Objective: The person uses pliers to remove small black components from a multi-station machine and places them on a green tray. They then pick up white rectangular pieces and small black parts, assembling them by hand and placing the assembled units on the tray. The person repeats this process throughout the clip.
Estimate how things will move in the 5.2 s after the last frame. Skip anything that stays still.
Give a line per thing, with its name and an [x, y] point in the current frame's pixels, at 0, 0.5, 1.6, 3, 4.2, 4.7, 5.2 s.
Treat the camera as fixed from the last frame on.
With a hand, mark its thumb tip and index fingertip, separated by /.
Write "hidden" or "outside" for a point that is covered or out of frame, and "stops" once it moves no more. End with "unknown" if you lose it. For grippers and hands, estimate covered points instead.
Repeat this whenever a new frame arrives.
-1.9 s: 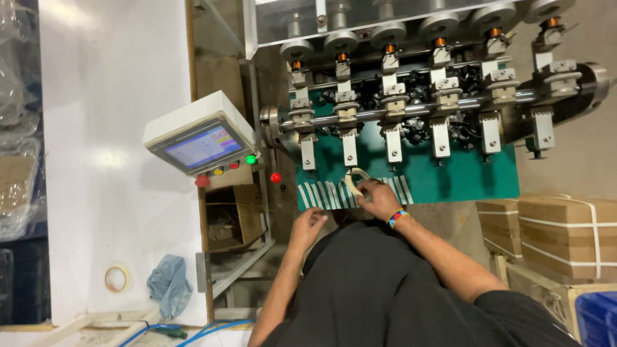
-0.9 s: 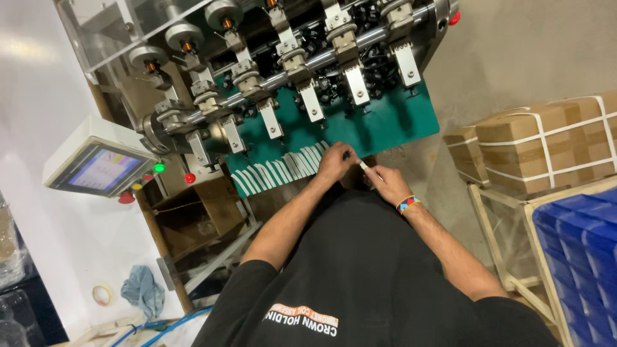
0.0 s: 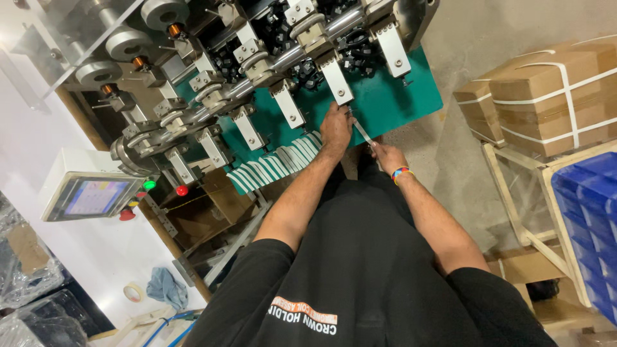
roll of masking tape: [376, 149] [368, 166] [363, 166] [357, 157] [352, 165] [354, 171] [346, 161]
strip of masking tape: hidden hidden hidden hidden hidden [340, 161] [327, 142]
left hand: [357, 114]/[352, 105] [373, 165]/[365, 155] [364, 162]/[354, 156] [340, 120]/[331, 117] [330, 129]/[318, 115] [341, 147]/[331, 144] [323, 132]/[310, 120]
right hand: [361, 130]/[364, 147] [350, 172]/[353, 161] [343, 170]/[347, 163] [342, 138]/[341, 157] [334, 154]/[341, 170] [335, 166]/[338, 173] [334, 150]/[338, 168]

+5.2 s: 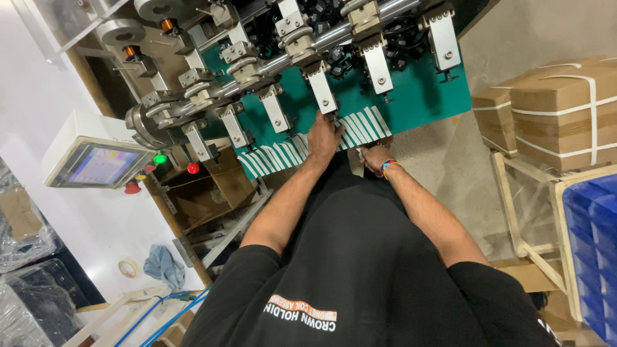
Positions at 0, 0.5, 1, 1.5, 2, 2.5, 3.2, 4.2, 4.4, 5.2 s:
roll of masking tape: [362, 155] [395, 146] [252, 110] stops
left hand: [346, 123]/[334, 108] [302, 214]/[296, 216] [321, 208]/[321, 205] [320, 182]/[325, 181] [312, 179]/[304, 170] [298, 170]/[297, 165] [291, 170]/[293, 167] [289, 169]/[293, 167] stops
right hand: [353, 142]/[355, 161] [378, 169]/[383, 159] [301, 183]/[296, 171] [442, 196]/[447, 186] [400, 184]/[398, 177] [377, 159]/[382, 145] [374, 149]/[376, 138] [370, 150]/[374, 138] [370, 151]/[374, 137] [363, 148]/[368, 138]

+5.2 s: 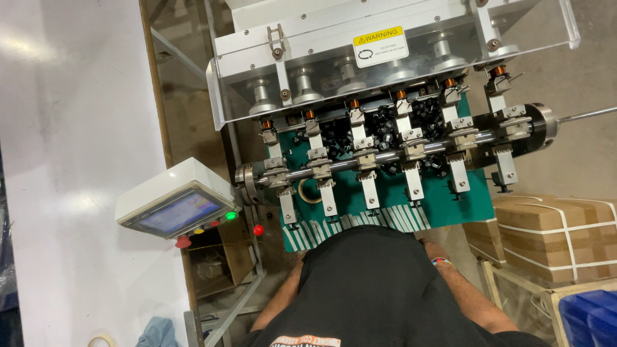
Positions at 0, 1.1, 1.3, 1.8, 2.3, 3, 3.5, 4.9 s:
left hand: [329, 245]/[327, 244] [327, 245]/[326, 246] [327, 245]/[327, 247] [327, 246]/[328, 248] [335, 250]/[336, 253] [343, 246]/[346, 249] [343, 253]/[337, 239] [332, 244]/[329, 244]
right hand: [406, 239]/[406, 231] [409, 240]/[408, 231] [408, 241]/[409, 232] [406, 241]/[410, 231] [408, 239]/[410, 229] [425, 246]/[422, 236] [418, 235]/[417, 229] [421, 237]/[422, 233]

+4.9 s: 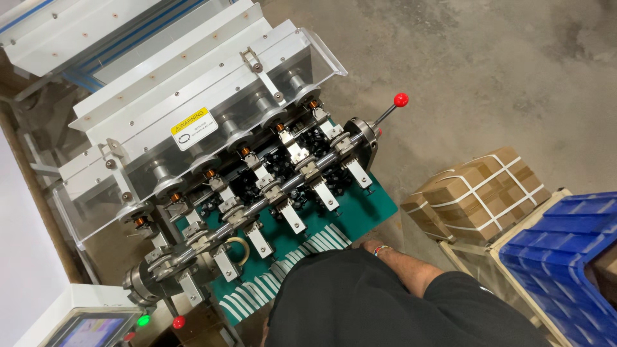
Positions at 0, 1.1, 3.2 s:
short lever with red ball knob: [178, 321] [178, 321] [167, 311]
left hand: [277, 296]/[278, 296] [280, 298]/[278, 294] [156, 287]/[181, 284]

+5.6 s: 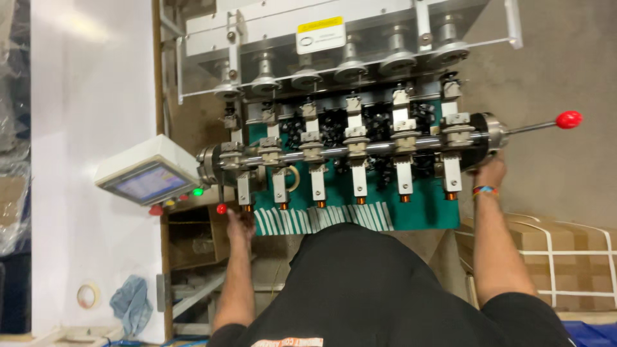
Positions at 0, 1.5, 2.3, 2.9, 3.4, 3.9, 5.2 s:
black-handled scissors: hidden [399, 192] [385, 217] [386, 219] [375, 220] [355, 220] [540, 163]
left hand: [231, 202]/[248, 207] [320, 243]/[318, 243] outside/[494, 336] outside [315, 252]/[309, 253] [300, 259]/[300, 262] [381, 189]/[384, 184]
right hand: [500, 137]/[488, 135] [401, 199]/[408, 187] [391, 228]/[393, 214] [387, 228]/[390, 214] [377, 228]/[378, 211] [357, 228]/[361, 213] [538, 186]/[555, 145]

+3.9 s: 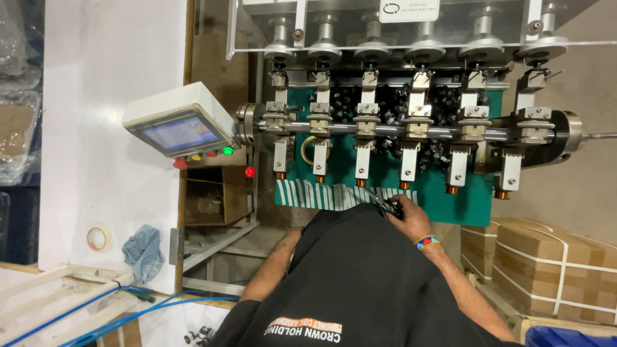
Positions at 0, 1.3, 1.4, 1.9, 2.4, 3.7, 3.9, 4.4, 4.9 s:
black-handled scissors: [385, 203] outside outside [581, 119] [570, 121] [523, 122] [503, 127] [527, 145] [454, 120]
left hand: [318, 234]/[317, 236] [440, 175]/[442, 170] [485, 144]/[484, 136] [523, 97]/[508, 96] [527, 99]/[510, 104] [472, 93]/[458, 99] [477, 96]/[464, 102] [456, 98]/[445, 102] [423, 96]/[409, 99]
right hand: [386, 212]/[392, 197] [614, 197]/outside outside [600, 134]/[609, 106] [584, 134]/[591, 107] [528, 149]/[542, 109] [517, 141]/[523, 109] [540, 161]/[541, 128] [463, 142]/[471, 108]

